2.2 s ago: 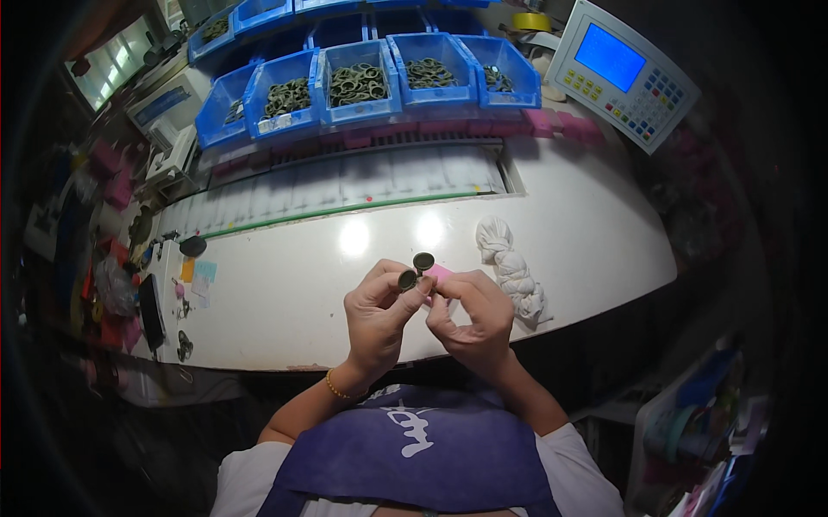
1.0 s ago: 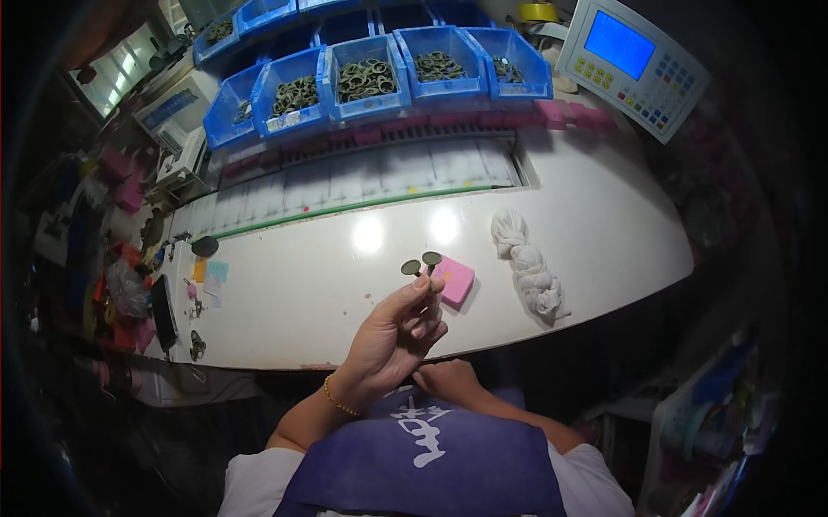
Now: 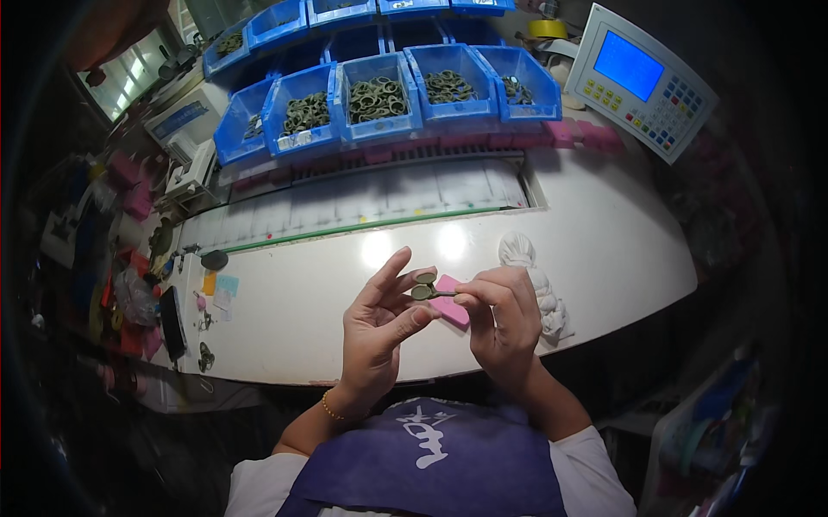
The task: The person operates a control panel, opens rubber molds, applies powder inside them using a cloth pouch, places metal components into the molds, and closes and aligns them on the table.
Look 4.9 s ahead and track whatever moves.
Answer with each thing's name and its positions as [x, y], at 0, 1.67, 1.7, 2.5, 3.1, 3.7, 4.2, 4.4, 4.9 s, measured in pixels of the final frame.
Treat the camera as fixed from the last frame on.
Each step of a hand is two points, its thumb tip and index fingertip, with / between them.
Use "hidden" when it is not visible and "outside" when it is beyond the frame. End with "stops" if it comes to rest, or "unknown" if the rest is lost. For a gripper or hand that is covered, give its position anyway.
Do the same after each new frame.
dark green double-ring wax casting: [426, 287] [415, 290] [415, 290] outside hidden hidden hidden hidden hidden
pink rubber mold with orange interior: [450, 302] [450, 302] [450, 302] [473, 311] [406, 243] [399, 232] [409, 237] [419, 248] [404, 221]
white cloth powder pouch: [536, 284] [536, 284] [536, 284] [536, 284] [536, 284] [522, 265] [411, 221] [416, 199] [428, 246]
left hand: [425, 312]/[410, 254] [424, 305]/[411, 256] [423, 305]/[410, 257] [480, 339]/[491, 287] [418, 250]/[417, 226] [368, 200]/[401, 204] [381, 197]/[412, 201] [387, 196]/[418, 200] [376, 194]/[409, 203]
right hand: [455, 293]/[467, 284] [444, 299]/[451, 285] [443, 298]/[450, 284] outside [433, 252]/[432, 222] [524, 291]/[529, 253] [437, 250]/[411, 222] [439, 229]/[416, 199] [447, 286]/[429, 254]

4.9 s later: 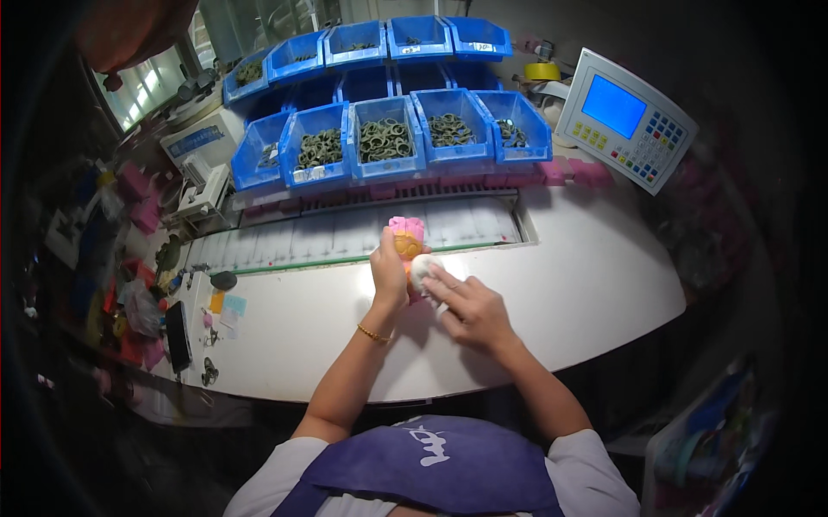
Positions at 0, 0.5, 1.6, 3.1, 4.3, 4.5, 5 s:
pink rubber mold with orange interior: [408, 253] [433, 267] [450, 299] [437, 307] [298, 298] stops
white cloth powder pouch: [428, 277] [570, 278] stops
left hand: [382, 228]/[411, 237] [409, 254]/[437, 255] [442, 309]/[442, 289] [439, 317]/[445, 302] [307, 302]/[285, 289] [298, 303]/[280, 291] [300, 302]/[287, 296]
right hand: [445, 314]/[429, 284] [455, 292]/[448, 275] [453, 306]/[454, 287] [439, 305]/[452, 302] [522, 329]/[520, 317] [519, 332]/[517, 320] [494, 313]/[490, 306]

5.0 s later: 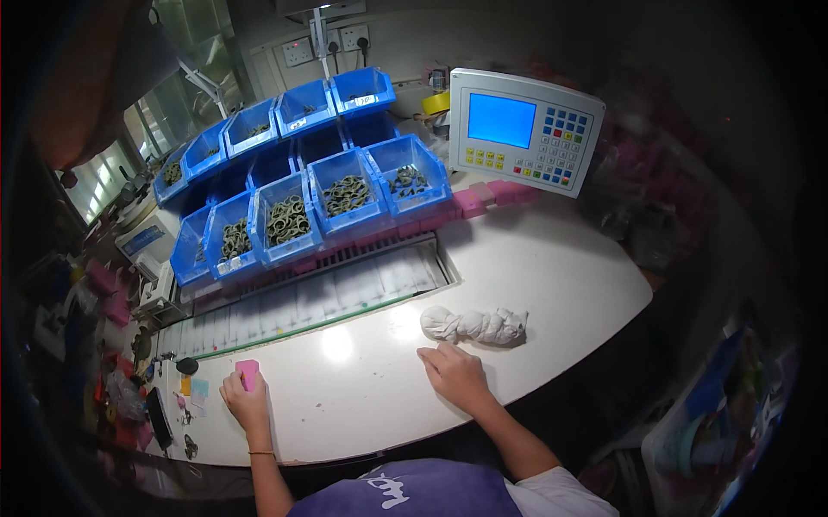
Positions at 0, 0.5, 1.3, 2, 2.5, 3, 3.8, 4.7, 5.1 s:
pink rubber mold with orange interior: [247, 375] [247, 374] [248, 380] [282, 366] [278, 366] [248, 310] [191, 331] stops
left hand: [254, 378]/[242, 375] [253, 377]/[239, 371] [255, 383]/[239, 375] [298, 361]/[269, 356] [288, 366]/[272, 368] [255, 309]/[241, 314] [189, 431]/[197, 440] [126, 420]/[122, 428] [98, 419]/[99, 416]
right hand: [427, 362]/[423, 355] [568, 162]/[589, 152] [488, 248]/[508, 221] [481, 290]/[469, 275] [427, 335]/[417, 333] [415, 341]/[405, 338] [439, 320]/[424, 317] [458, 316]/[449, 314] [450, 324]/[437, 318]

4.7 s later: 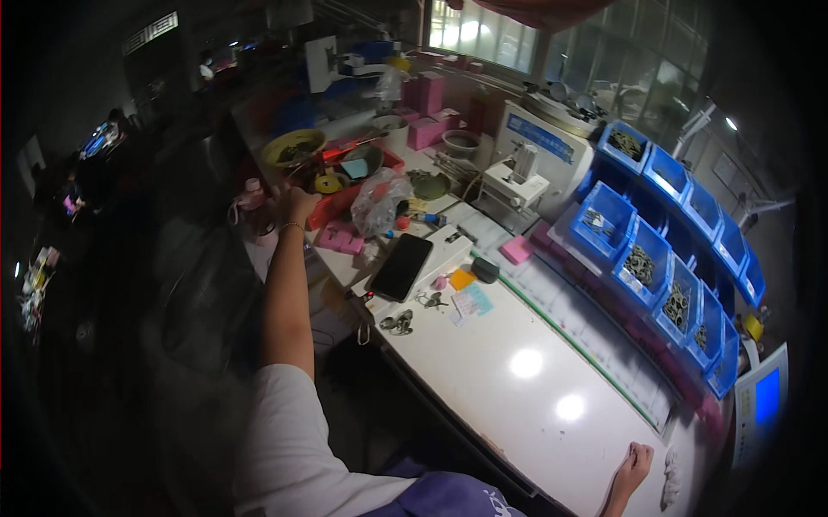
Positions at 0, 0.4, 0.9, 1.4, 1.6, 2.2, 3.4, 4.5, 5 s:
small white wiping cloth: hidden [337, 176] [690, 384] [679, 362] hidden hidden [757, 416] [289, 171] hidden
left hand: [311, 196]/[294, 194] [316, 179]/[317, 177] [626, 310]/[644, 291] [690, 322]/[714, 304] [704, 331]/[724, 320] [730, 375]/[740, 374] [718, 357]/[720, 356] [306, 178]/[301, 175] [354, 204]/[354, 198]
right hand: [634, 455]/[633, 448] [631, 455]/[632, 445] [626, 446]/[627, 436] [621, 448]/[619, 442] [622, 449]/[621, 442] [622, 448]/[621, 441] [617, 432]/[620, 425] [625, 456]/[625, 449] [653, 467]/[666, 455]

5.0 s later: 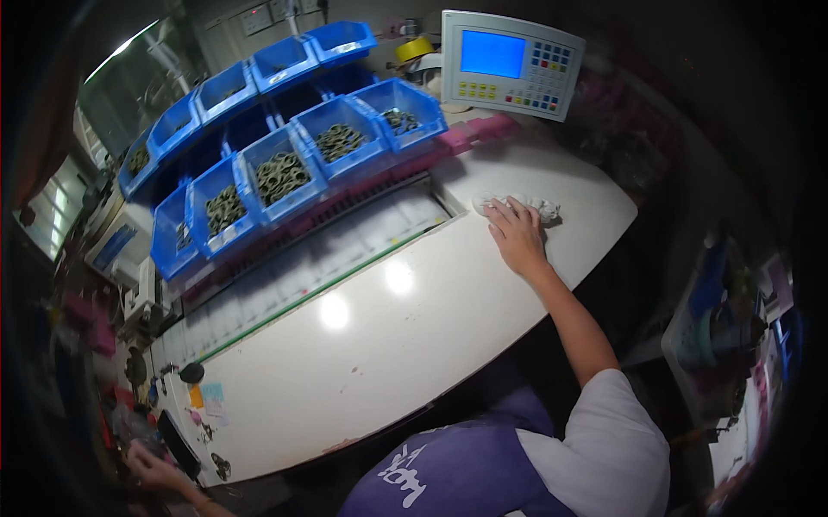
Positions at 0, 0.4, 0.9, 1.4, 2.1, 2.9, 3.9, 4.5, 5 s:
white cloth powder pouch: [520, 212] [542, 158] [556, 165] [556, 165] [556, 165] [539, 168] [508, 260] stops
pink rubber mold block: hidden hidden hidden [428, 221] [270, 342] stops
pink rubber mold with visible seams: hidden hidden hidden [438, 214] [295, 325] hidden [294, 324] stops
wide pink rubber mold block: hidden hidden hidden [465, 193] [325, 313] [320, 309] stops
pale pink rubber mold block: hidden hidden hidden [473, 175] [349, 290] stops
pink rubber mold block: hidden hidden hidden [487, 164] [371, 274] stops
small pink two-part rubber mold: hidden hidden hidden hidden [421, 242] [416, 253] [423, 253] [435, 273] [382, 391]
white workbench drawer: hidden hidden hidden hidden hidden hidden hidden [344, 464] [327, 473]
left hand: [136, 450]/[132, 448] [368, 268]/[365, 238] [410, 182]/[388, 156] [434, 254]/[397, 220] [301, 369]/[262, 320] [352, 335]/[302, 295] [407, 445]/[403, 444] [414, 441]/[410, 440] [379, 395]/[390, 361]
right hand: [491, 226]/[485, 206] [506, 161]/[507, 151] [477, 121]/[481, 108] [478, 172]/[470, 163] [376, 307]/[371, 253] [551, 172]/[539, 158] [426, 287]/[417, 216] [436, 298]/[433, 230] [413, 421]/[378, 338]

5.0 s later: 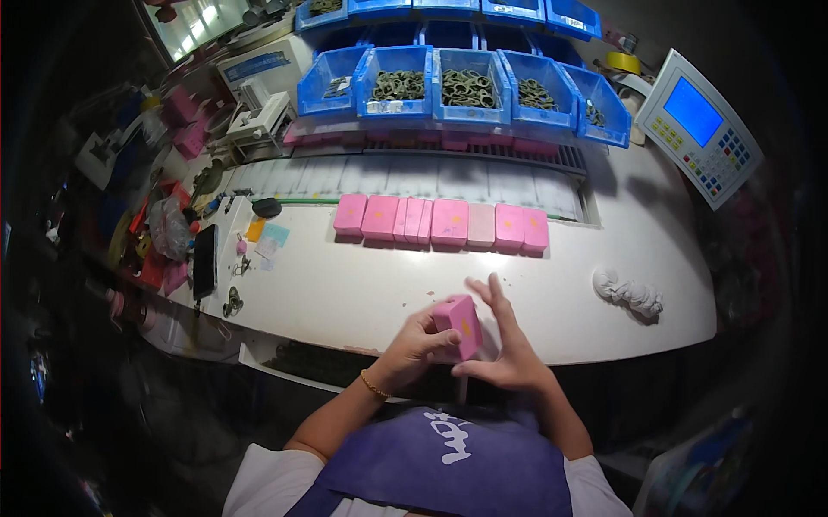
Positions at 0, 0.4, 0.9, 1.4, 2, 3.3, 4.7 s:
small pink two-part rubber mold: [458, 326] [468, 304] [478, 318] [469, 316] [438, 298] [451, 305] [445, 306]
left hand: [453, 327]/[474, 307] [468, 320]/[467, 287] [469, 332]/[477, 298] [476, 329]/[471, 299] [435, 323]/[435, 277] [453, 327]/[436, 279] [426, 292]/[432, 275]
right hand: [456, 370]/[487, 278] [474, 325]/[473, 287] [483, 329]/[480, 288] [475, 327]/[476, 288] [448, 328]/[455, 301] [467, 304]/[462, 277] [461, 320]/[458, 303]

